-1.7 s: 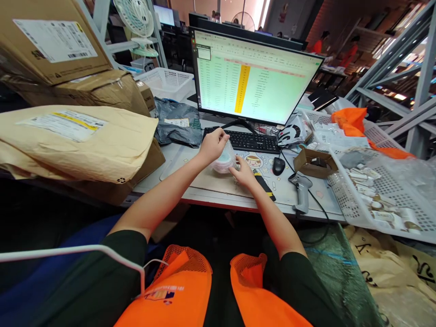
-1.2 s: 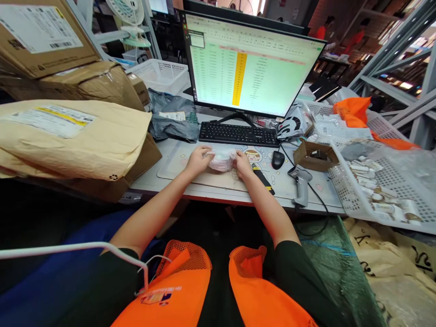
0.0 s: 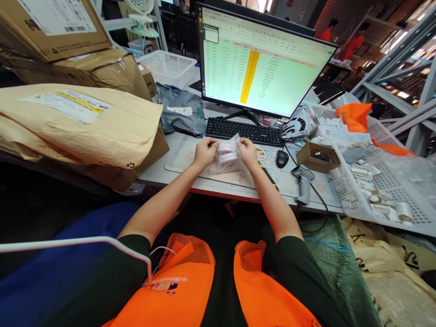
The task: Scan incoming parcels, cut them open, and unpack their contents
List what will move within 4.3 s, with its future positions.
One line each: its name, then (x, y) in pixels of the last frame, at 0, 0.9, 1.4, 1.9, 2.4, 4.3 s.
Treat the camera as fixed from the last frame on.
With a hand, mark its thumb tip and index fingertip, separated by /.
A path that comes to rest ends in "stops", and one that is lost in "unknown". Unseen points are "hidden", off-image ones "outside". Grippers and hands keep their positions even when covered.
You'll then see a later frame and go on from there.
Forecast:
clear plastic wrap bag: (226, 154) (193, 160) (189, 154) stops
round white tin with pinkish label: hidden (229, 146) (233, 144) (234, 147) (236, 151) (246, 158)
round white Sbeauty tin: hidden (228, 160) (228, 160) (228, 160) (228, 160) (238, 151)
grey barcode scanner: (304, 183) (305, 178) (310, 185) (263, 170) (273, 176) hidden
left hand: (218, 142)/(217, 144) (202, 163)/(200, 153) (238, 152)/(231, 140) (233, 145)/(230, 142) (235, 161)/(233, 146) (241, 153)/(235, 141)
right hand: (236, 140)/(237, 144) (287, 173)/(286, 171) (301, 181)/(307, 182) (258, 178)/(258, 171) (265, 183)/(266, 177) unknown

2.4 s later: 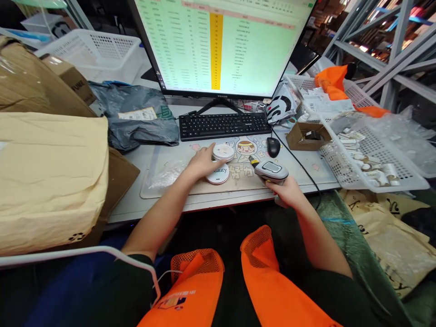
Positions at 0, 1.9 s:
round white tin with pinkish label: (223, 153) (236, 157)
round white Sbeauty tin: (218, 173) (226, 153)
left hand: (226, 165)/(218, 146) (229, 154)/(219, 140)

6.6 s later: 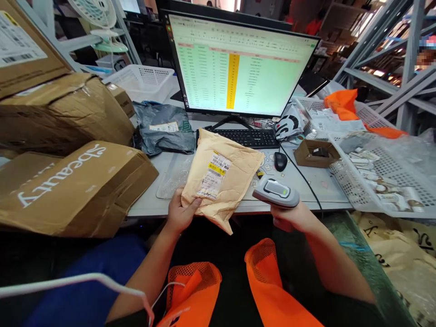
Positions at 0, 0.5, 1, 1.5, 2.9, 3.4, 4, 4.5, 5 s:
black and yellow utility knife: (261, 174) (261, 174) (261, 174) (261, 178) (285, 152) (296, 155) (297, 154) (287, 156) (288, 158)
cream padded Sbeauty mailer: (219, 177) (202, 184) (202, 185) (204, 180) (208, 186) (217, 192) (218, 197) stops
left hand: (200, 197)/(189, 193) (177, 199)/(168, 196) (176, 198)/(169, 194) (198, 213)/(195, 204) (142, 135)/(143, 136) (224, 180)/(212, 177) (226, 178)/(215, 179) (228, 182)/(217, 182) (222, 175)/(214, 176)

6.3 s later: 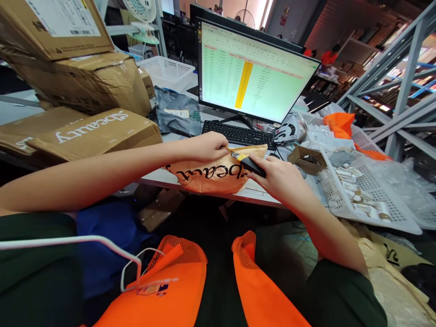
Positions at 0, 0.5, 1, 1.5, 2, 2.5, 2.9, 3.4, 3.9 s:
black and yellow utility knife: (250, 163) (250, 163) (273, 159) (258, 162) stops
cream padded Sbeauty mailer: (215, 173) (213, 175) (209, 176) (205, 181) (206, 180) (210, 175) (216, 175) (208, 164) (204, 169)
cream item in translucent white bag: hidden hidden hidden hidden hidden hidden hidden (225, 156) (215, 154)
left hand: (227, 151)/(223, 155) (226, 154)/(221, 160) (227, 152)/(218, 157) (229, 155)/(219, 162) (219, 146)/(212, 154) (228, 150)/(217, 159) (228, 143)/(219, 150) (201, 140)/(197, 141) (205, 135)/(199, 142)
right hand: (248, 174)/(249, 156) (246, 171)/(251, 155) (274, 159)/(275, 154) (229, 164)/(232, 159) (235, 176)/(237, 182) (220, 174)/(226, 166) (231, 178)/(238, 181) (226, 170)/(227, 166) (218, 168)/(222, 172)

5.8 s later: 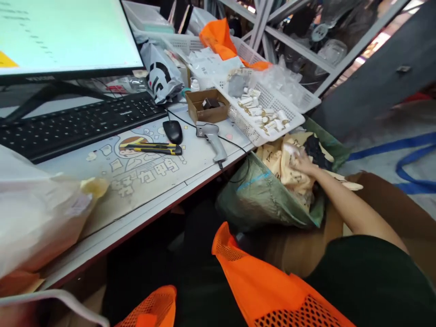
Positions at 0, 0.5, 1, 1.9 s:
grey barcode scanner: (212, 140) (212, 140) (212, 140) (189, 171)
cream padded Sbeauty mailer: (292, 168) hidden hidden (286, 215)
cream item in translucent white bag: hidden hidden (27, 240) (40, 229)

